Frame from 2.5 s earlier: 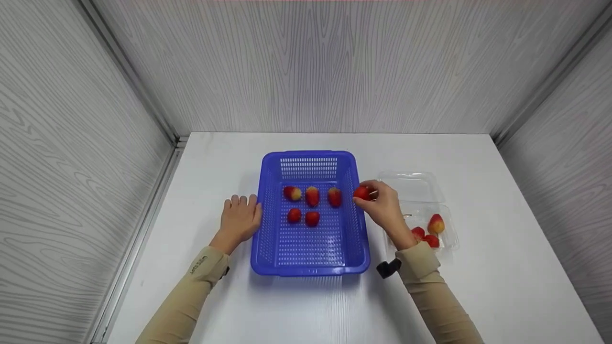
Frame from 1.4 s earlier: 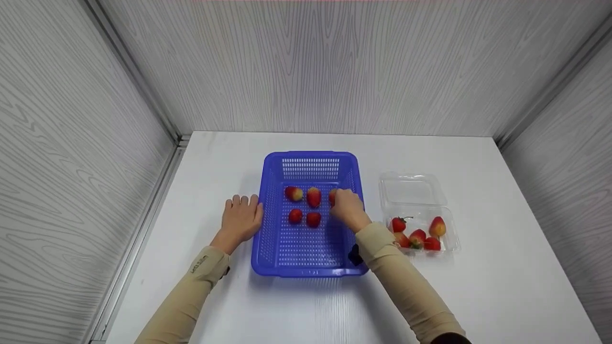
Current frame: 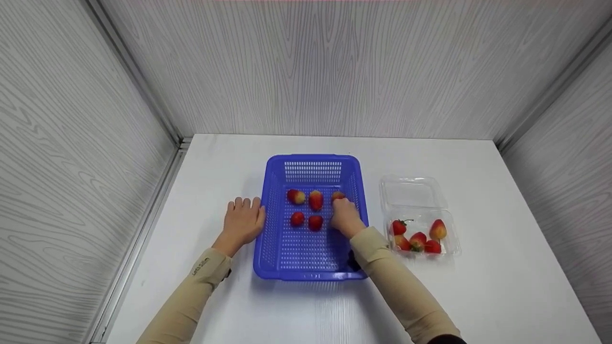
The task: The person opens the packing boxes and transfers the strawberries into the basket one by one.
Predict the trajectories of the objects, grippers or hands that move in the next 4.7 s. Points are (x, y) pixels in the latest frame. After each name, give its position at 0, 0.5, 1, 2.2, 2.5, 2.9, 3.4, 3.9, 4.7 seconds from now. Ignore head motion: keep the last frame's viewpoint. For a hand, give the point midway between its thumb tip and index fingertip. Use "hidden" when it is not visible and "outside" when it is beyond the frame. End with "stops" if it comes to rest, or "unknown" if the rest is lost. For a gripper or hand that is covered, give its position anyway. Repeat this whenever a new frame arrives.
small red strawberry: (399, 227) (399, 227) (399, 227) (401, 228) (402, 228) (402, 227) (408, 220) (387, 211) (330, 217)
right hand: (331, 210) (333, 209) (340, 202) (392, 220) (394, 220) (396, 219) (402, 213) (381, 204) (326, 210)

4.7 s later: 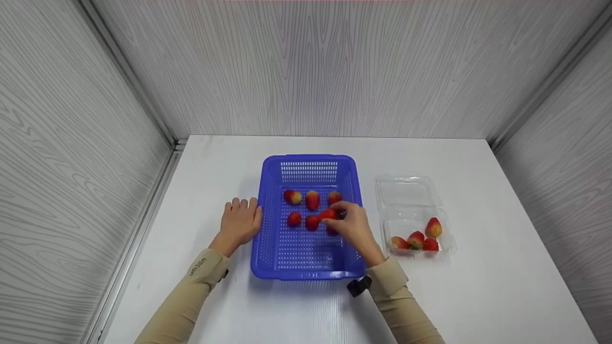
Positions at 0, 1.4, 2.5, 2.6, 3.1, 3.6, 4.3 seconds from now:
small red strawberry: (327, 216) (292, 240) stops
right hand: (323, 210) (288, 236) (291, 232) (295, 229) (332, 199) (400, 200) (406, 229)

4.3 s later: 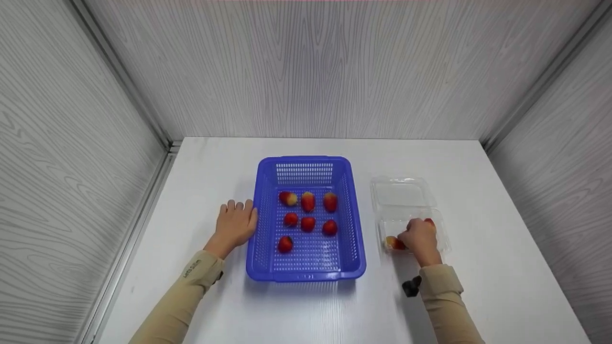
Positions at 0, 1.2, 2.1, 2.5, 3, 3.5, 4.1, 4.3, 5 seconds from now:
long strawberry with green leaves: hidden (407, 229) (387, 215) (352, 218) (323, 226) (312, 232) (308, 238) stops
right hand: (401, 230) (401, 224) (381, 210) (346, 213) (317, 221) (310, 229) (307, 235) stops

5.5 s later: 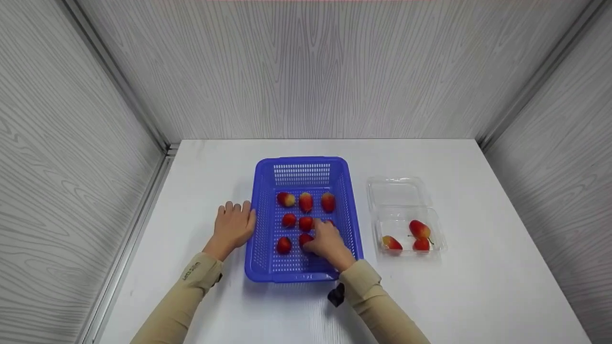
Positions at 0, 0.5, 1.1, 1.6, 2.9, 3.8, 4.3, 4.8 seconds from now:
large red-yellow strawberry: (420, 229) (420, 229) (417, 228) (416, 226) (414, 219) (383, 208) (348, 216) (326, 227)
right hand: (305, 233) (327, 208) (401, 197) (414, 214) (408, 212) (377, 203) (340, 210) (322, 222)

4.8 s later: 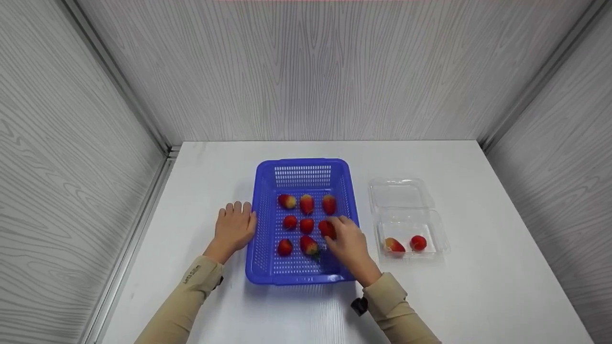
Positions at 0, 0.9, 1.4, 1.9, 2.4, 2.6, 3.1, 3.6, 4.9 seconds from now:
large red-yellow strawberry: (327, 229) (322, 248) (323, 249) (324, 247) (323, 247) (324, 246) (329, 250) stops
right hand: (323, 224) (325, 242) (324, 240) (323, 236) (325, 238) (325, 236) (336, 224) (376, 218) (385, 236)

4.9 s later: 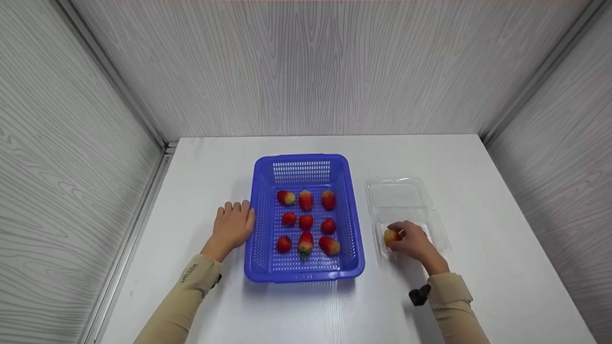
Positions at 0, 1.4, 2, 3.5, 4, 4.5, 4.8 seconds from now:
red strawberry with pale top: (392, 236) (311, 224) (285, 260) (285, 266) stops
right hand: (385, 232) (303, 218) (277, 254) (291, 231) (371, 180) (411, 197) (406, 207)

